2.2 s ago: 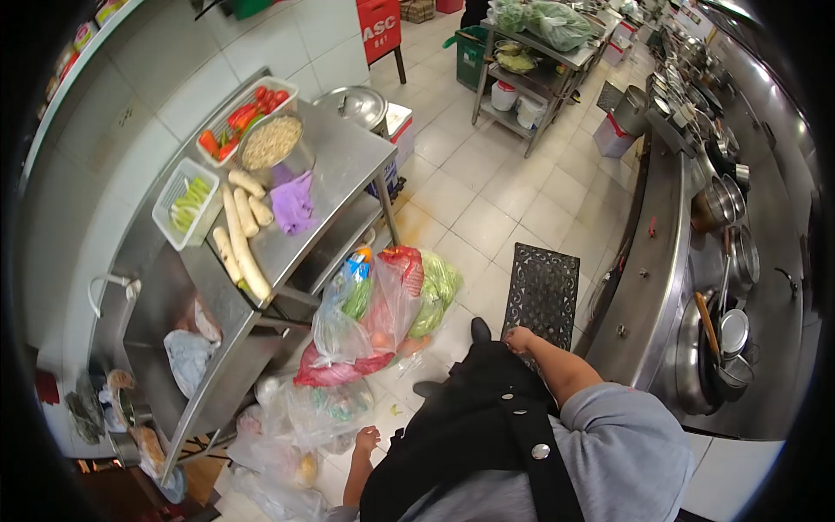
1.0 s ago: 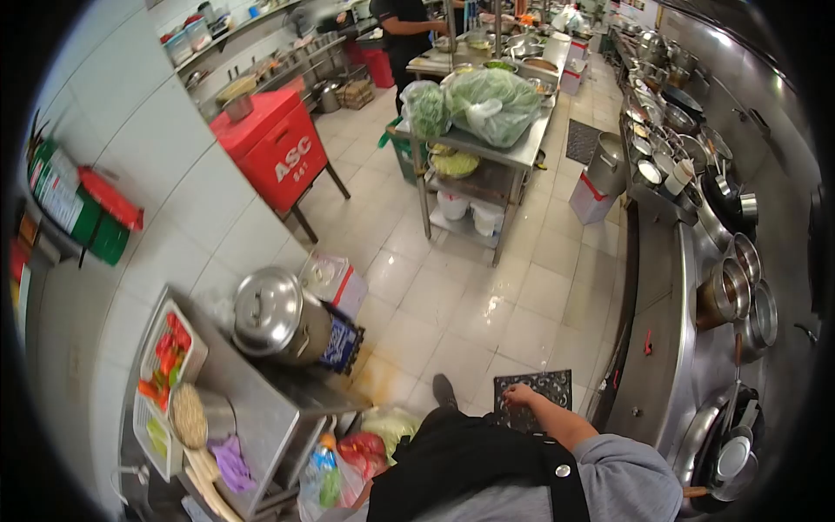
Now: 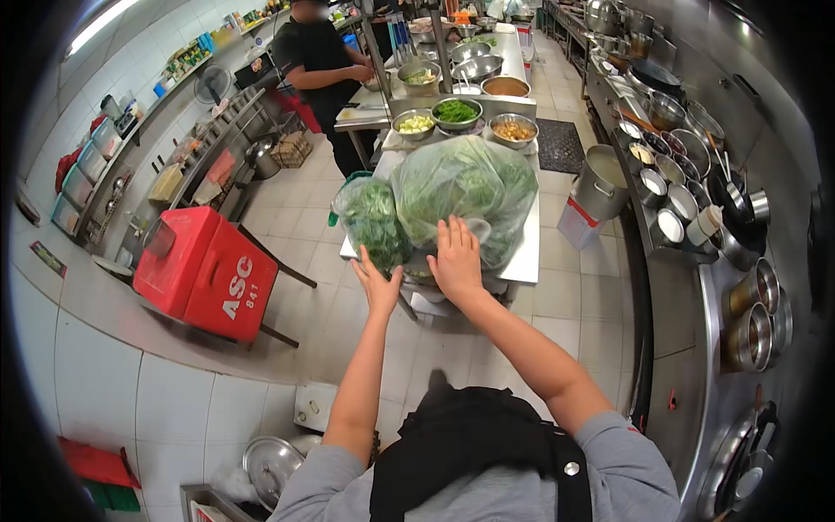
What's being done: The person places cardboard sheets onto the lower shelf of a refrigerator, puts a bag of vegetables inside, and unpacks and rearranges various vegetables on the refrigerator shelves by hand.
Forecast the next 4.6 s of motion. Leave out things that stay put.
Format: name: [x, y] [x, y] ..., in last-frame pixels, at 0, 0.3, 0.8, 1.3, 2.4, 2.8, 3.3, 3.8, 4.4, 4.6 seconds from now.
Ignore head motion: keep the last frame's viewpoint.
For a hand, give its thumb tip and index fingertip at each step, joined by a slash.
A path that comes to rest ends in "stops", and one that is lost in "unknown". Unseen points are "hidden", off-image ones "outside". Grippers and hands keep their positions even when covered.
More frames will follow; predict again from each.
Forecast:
large clear bag of green vegetables: [465, 196] [461, 190] [480, 218] [495, 281] outside outside outside hidden hidden hidden
left hand: [400, 268]/[363, 247] [390, 245]/[359, 212] [392, 203]/[386, 161] [452, 243]/[454, 255] [592, 497]/[576, 498] outside unknown
right hand: [433, 256]/[442, 229] [454, 246]/[459, 235] [490, 278]/[501, 281] [477, 331]/[484, 339] outside unknown

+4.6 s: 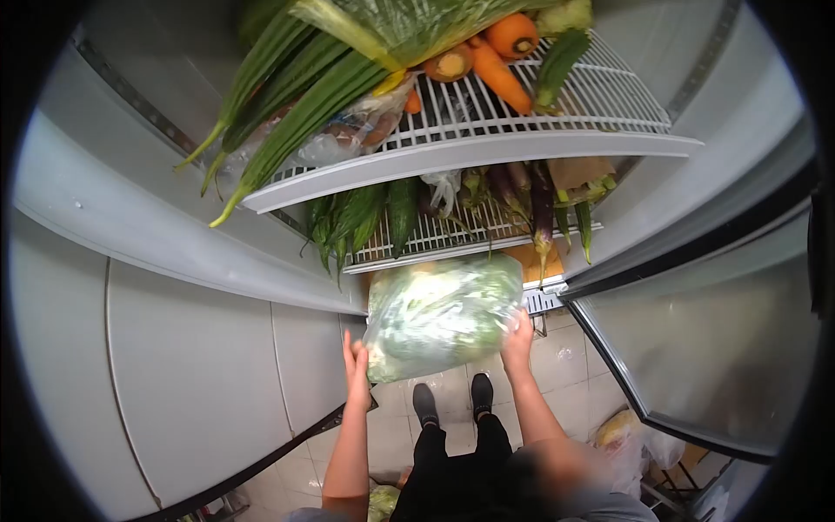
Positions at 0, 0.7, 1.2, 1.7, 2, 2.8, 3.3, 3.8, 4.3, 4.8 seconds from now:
brown paper-wrapped vegetable bundle: [581, 176] [581, 176] [581, 176] [570, 174] [575, 168] [558, 389] [545, 262] hidden hidden hidden
long purple eggplant: [541, 206] [541, 206] [541, 206] [541, 206] [541, 206] [541, 206] [541, 206] [552, 207] [529, 245] [433, 225]
long purple eggplant: [515, 181] [515, 181] [515, 181] [515, 181] [515, 181] [515, 181] [515, 181] [515, 181] [508, 194] [501, 207]
left hand: [372, 352]/[356, 337] [408, 277]/[380, 267] [406, 305]/[382, 285] [457, 415]/[453, 399] [459, 380]/[458, 364] [485, 411]/[490, 397] [452, 397]/[454, 384] [542, 258]/[518, 248] [523, 292]/[509, 292] [442, 255]/[444, 257]
right hand: [503, 319]/[505, 309] [480, 234]/[485, 234] [487, 263]/[485, 265] [560, 144]/[582, 110] [577, 155]/[586, 137] [588, 443]/[580, 418] [508, 233]/[524, 218] [539, 354]/[538, 347] [585, 361]/[580, 349] [490, 238]/[511, 222]

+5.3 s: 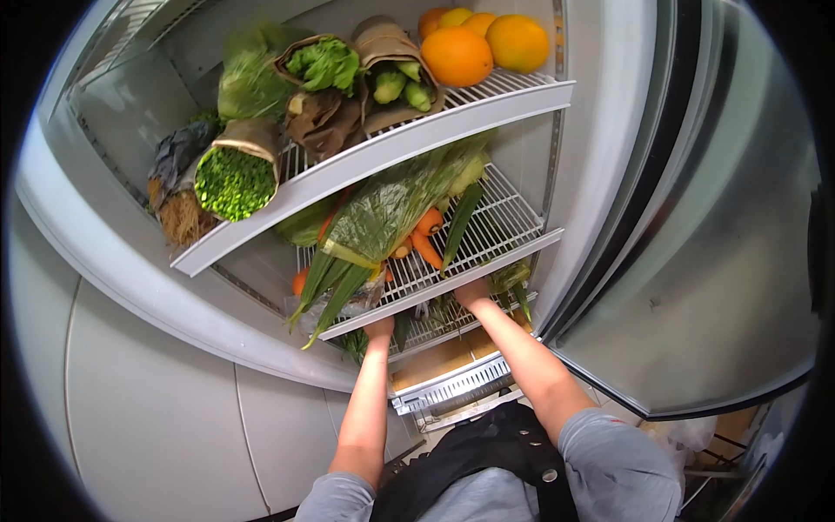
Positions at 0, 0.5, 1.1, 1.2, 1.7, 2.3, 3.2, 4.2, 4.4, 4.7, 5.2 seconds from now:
small yellow bag of ridge gourds: [511, 278] [518, 271] [517, 268] [514, 269] [521, 306] [535, 376] [276, 298] [267, 276] [267, 276] [259, 284] [278, 288]
left hand: [384, 301]/[374, 286] [374, 326]/[366, 316] [402, 342]/[374, 322] [412, 353]/[390, 330] [458, 380]/[461, 362] [529, 397]/[524, 366] [311, 423]/[311, 384] [335, 258]/[332, 240] [339, 254]/[337, 247] [275, 216]/[276, 212] [329, 323]/[312, 296]
right hand: [456, 274]/[460, 264] [494, 282]/[515, 258] [492, 278]/[509, 259] [496, 276]/[508, 260] [518, 332]/[540, 304] [555, 451]/[566, 398] [258, 303]/[275, 269] [359, 251]/[367, 241] [350, 264]/[357, 242] [365, 249]/[364, 234] [392, 239]/[386, 228]

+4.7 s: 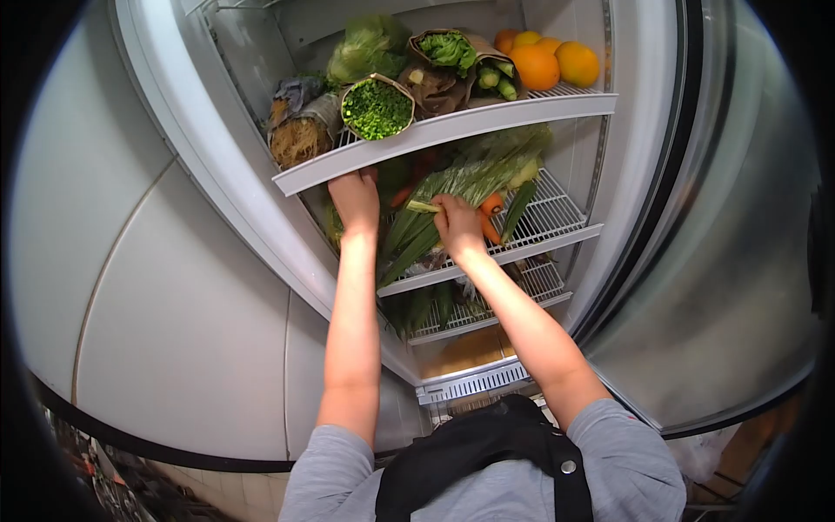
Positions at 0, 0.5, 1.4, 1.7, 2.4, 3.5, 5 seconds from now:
small yellow bag of ridge gourds: [339, 224] [355, 232] [367, 225] [368, 226] [370, 239] [370, 224] [370, 223]
large yellow bag of ridge gourds: [463, 183] [469, 184] [484, 191] [484, 191] [484, 191] [484, 191] [519, 204]
short ridge gourd piece: [517, 209] [517, 209] [581, 290] [543, 283] hidden hidden hidden
left hand: [370, 166]/[371, 164] [400, 268]/[388, 242] [402, 287]/[400, 265] [396, 297]/[390, 272] [407, 350]/[380, 322] [410, 345]/[389, 307] [456, 341]/[460, 323]
right hand: [438, 213]/[439, 200] [467, 202]/[464, 193] [594, 333]/[582, 290] [540, 310]/[546, 297] [531, 256]/[538, 243] [441, 247]/[437, 242] [500, 298]/[498, 298]

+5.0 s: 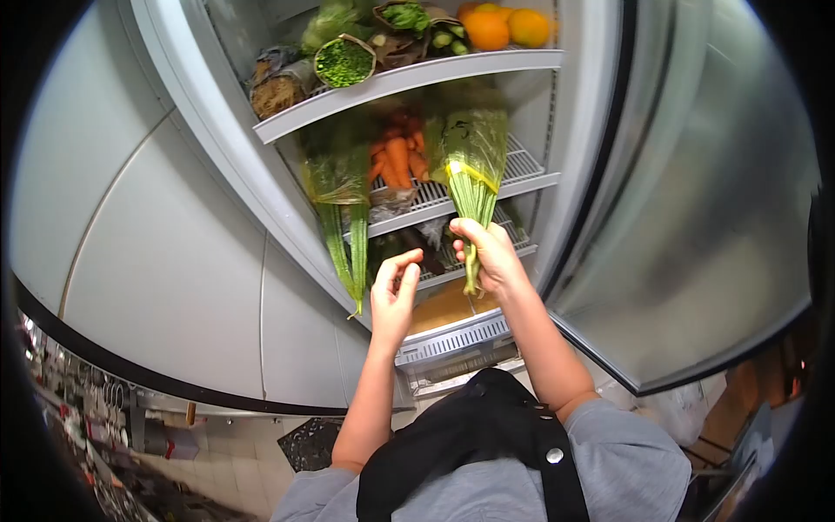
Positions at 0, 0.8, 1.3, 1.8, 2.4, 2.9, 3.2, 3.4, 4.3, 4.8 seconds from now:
large yellow bag of ridge gourds: [475, 150] [503, 176] [501, 190] [470, 180] [419, 156] [419, 160] [421, 167] stops
bunch of long ridge gourds: hidden [534, 288] [547, 323] [557, 370] [544, 309] [517, 242] [517, 252] [515, 242] [516, 232] [514, 233]
left hand: [418, 266]/[421, 251] [511, 238]/[498, 224] [514, 242]/[497, 224] [457, 204]/[466, 198] [396, 193]/[424, 182] [394, 198]/[417, 191] [398, 201]/[420, 197] [403, 196]/[422, 191] [404, 197]/[428, 195] [404, 203]/[427, 201]
right hand: [457, 225]/[456, 227] [533, 290]/[531, 284] [553, 376]/[553, 342] [569, 463]/[580, 419] [541, 360]/[547, 332] [502, 234]/[509, 216] [499, 230]/[510, 213] [500, 214]/[506, 202] [519, 241]/[530, 221] [520, 243]/[532, 224]

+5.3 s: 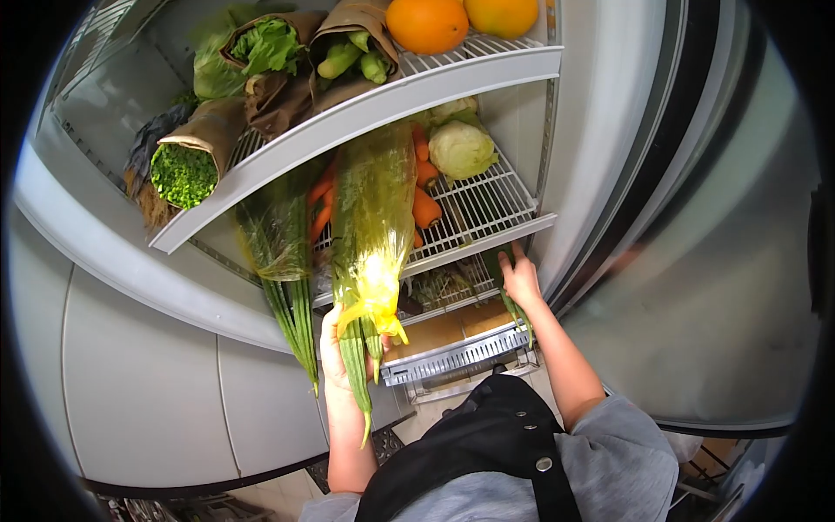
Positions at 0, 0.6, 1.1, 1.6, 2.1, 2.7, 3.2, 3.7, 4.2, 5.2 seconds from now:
right hand: [501, 258]/[513, 235] [511, 264]/[516, 245] [495, 276]/[502, 262] [488, 263]/[492, 247] [508, 281]/[515, 253] [513, 267]/[507, 240] [518, 275]/[514, 246] [527, 290]/[524, 278] [491, 239]/[491, 226] [493, 276]/[494, 256]

